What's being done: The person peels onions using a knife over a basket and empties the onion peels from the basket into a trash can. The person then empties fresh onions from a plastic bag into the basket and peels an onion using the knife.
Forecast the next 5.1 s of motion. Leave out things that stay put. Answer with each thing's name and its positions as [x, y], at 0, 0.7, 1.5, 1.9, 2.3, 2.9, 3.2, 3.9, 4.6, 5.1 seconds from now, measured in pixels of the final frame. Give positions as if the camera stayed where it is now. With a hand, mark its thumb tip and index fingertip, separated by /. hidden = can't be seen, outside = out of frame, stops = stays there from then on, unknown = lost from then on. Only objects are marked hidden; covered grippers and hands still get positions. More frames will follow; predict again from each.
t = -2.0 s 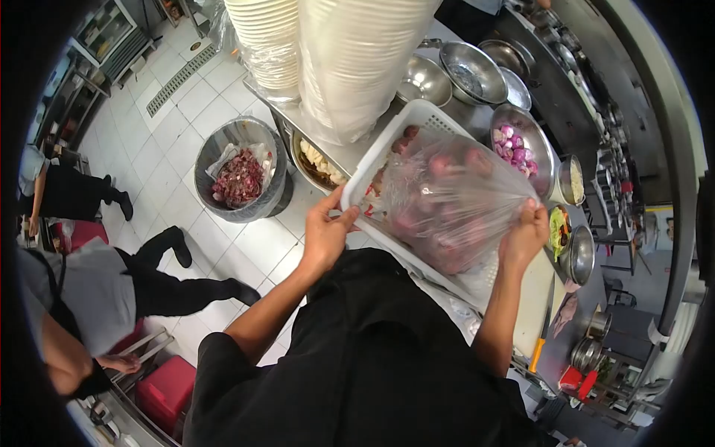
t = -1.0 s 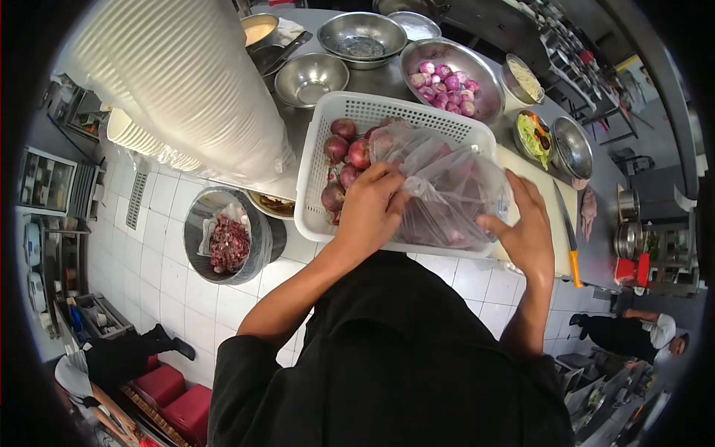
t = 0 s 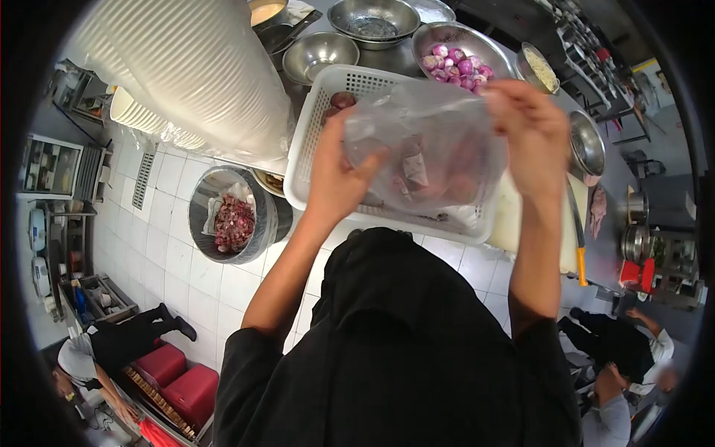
clear plastic bag: [427, 148] [438, 170] [421, 148] [404, 101] [362, 124] [430, 174] [422, 178] [446, 200] [571, 292] [585, 335]
left hand: [382, 150]/[368, 118] [444, 126]/[444, 126] [406, 157]/[383, 117] [368, 106]/[363, 102] [329, 88]/[325, 83] [390, 174]/[393, 147] [370, 188]/[359, 157] [467, 252]/[475, 218] [569, 304]/[589, 282] [592, 340]/[592, 336]
right hand: [488, 97]/[482, 91] [460, 188]/[461, 176] [447, 89]/[455, 97] [432, 32]/[439, 31] [423, 161]/[421, 142] [407, 160]/[402, 139] [393, 152]/[385, 137] [471, 254]/[490, 220] [582, 314]/[597, 303] [585, 353]/[601, 347]

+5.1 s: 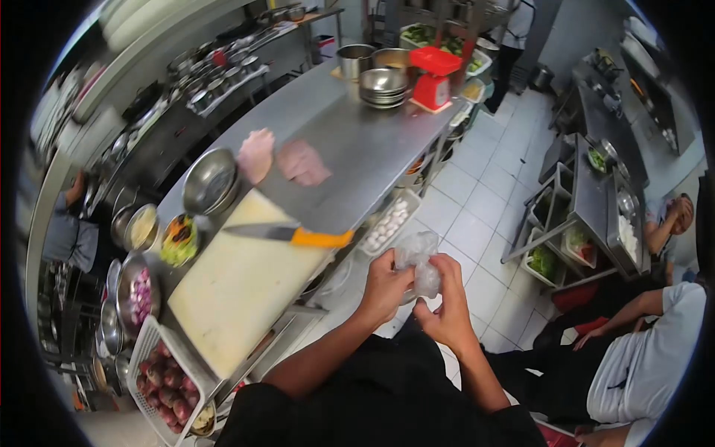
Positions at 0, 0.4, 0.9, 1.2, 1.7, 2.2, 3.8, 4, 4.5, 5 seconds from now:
clear plastic bag: [418, 264] [541, 207] [545, 133] [532, 100] [563, 57] [496, 60] hidden hidden hidden hidden
knife with orange handle: [288, 235] [288, 235] [288, 235] hidden hidden hidden [288, 235] [279, 235] [277, 221] [176, 309]
left hand: [418, 266]/[418, 258] [536, 209]/[536, 187] [555, 129]/[550, 124] [536, 98]/[534, 95] [521, 79]/[514, 79] [519, 75]/[511, 75] [536, 306]/[540, 303] [538, 314]/[541, 312] outside [189, 415]/[178, 425]
right hand: [423, 300]/[432, 260] [558, 221]/[556, 197] [554, 136]/[554, 125] [543, 104]/[544, 89] [562, 62]/[564, 61] [502, 74]/[505, 73] [340, 216]/[323, 213] [306, 246]/[294, 228] [302, 236]/[292, 217] [206, 333]/[177, 311]

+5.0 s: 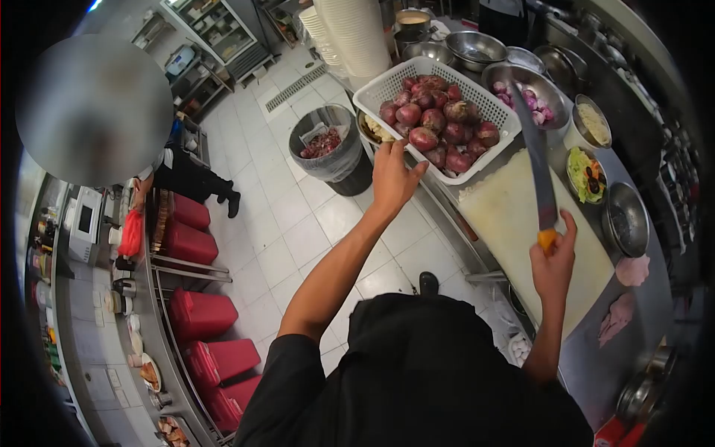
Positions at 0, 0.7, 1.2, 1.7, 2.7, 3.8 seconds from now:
knife with orange handle: [540, 179] [458, 127] [331, 114] [253, 83] [251, 84] [261, 85]
red onion: hidden [406, 124] [298, 90] [259, 83] [258, 88] [258, 95]
left hand: [424, 167]/[408, 144] [410, 137]/[399, 110] [288, 87]/[302, 81] [256, 86]/[260, 82] [254, 88]/[261, 86] [252, 94]/[260, 93]
right hand: [540, 251]/[563, 215] [440, 145]/[462, 146] [327, 116]/[344, 110] [264, 88]/[278, 84] [249, 90]/[267, 83] [261, 92]/[274, 85]

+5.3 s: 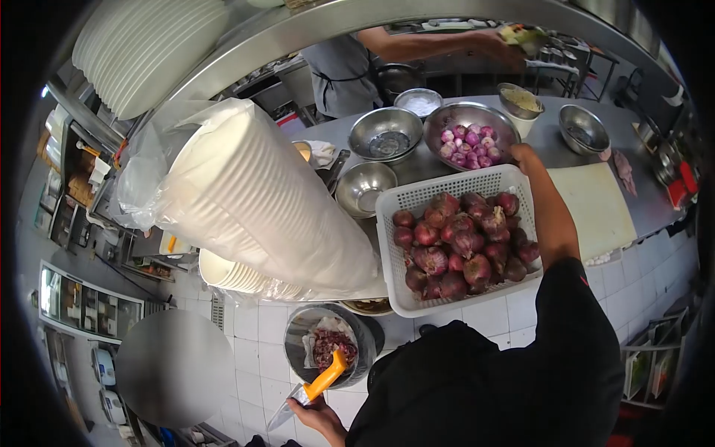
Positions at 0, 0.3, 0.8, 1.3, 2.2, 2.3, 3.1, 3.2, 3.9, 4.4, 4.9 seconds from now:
knife with orange handle: [305, 393] [305, 393] [308, 388] [311, 373] [279, 384] [261, 394] [252, 394] [252, 394] [241, 400] [232, 398] [223, 386]
red onion: hidden hidden hidden hidden [281, 394] [276, 401] [257, 381] [258, 381] [249, 385] [243, 388] [252, 381]
steel bowl of peeled onions: [470, 137] [468, 135] [473, 135] [554, 164] [552, 248] stops
left hand: [285, 402]/[293, 390] [285, 400]/[294, 389] [287, 396]/[295, 385] [288, 377]/[300, 366] [259, 381]/[273, 376] [254, 386]/[267, 381] [246, 383]/[252, 377] [246, 384]/[253, 377] [235, 390]/[241, 381] [235, 389]/[240, 385] [245, 386]/[249, 383]
right hand: [506, 145]/[505, 149] [507, 138]/[507, 143] [516, 133]/[516, 134] [597, 192]/[597, 193] [312, 401]/[290, 369] [298, 412]/[272, 378] [273, 400]/[269, 371] [274, 401]/[269, 372] [262, 409]/[259, 381] [254, 407]/[250, 381] [245, 396]/[241, 376]

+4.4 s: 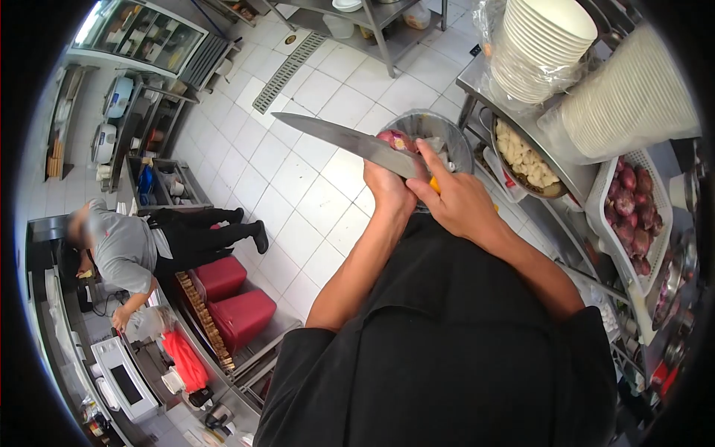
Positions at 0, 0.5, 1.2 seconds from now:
knife with orange handle: [371, 149] [370, 123] [407, 118]
red onion: [393, 145] [408, 144] [376, 148]
left hand: [377, 139]/[390, 138] [385, 144]/[400, 143] [365, 139]/[374, 135]
right hand: [413, 184]/[426, 143] [409, 159]/[413, 127] [415, 123]/[417, 124]

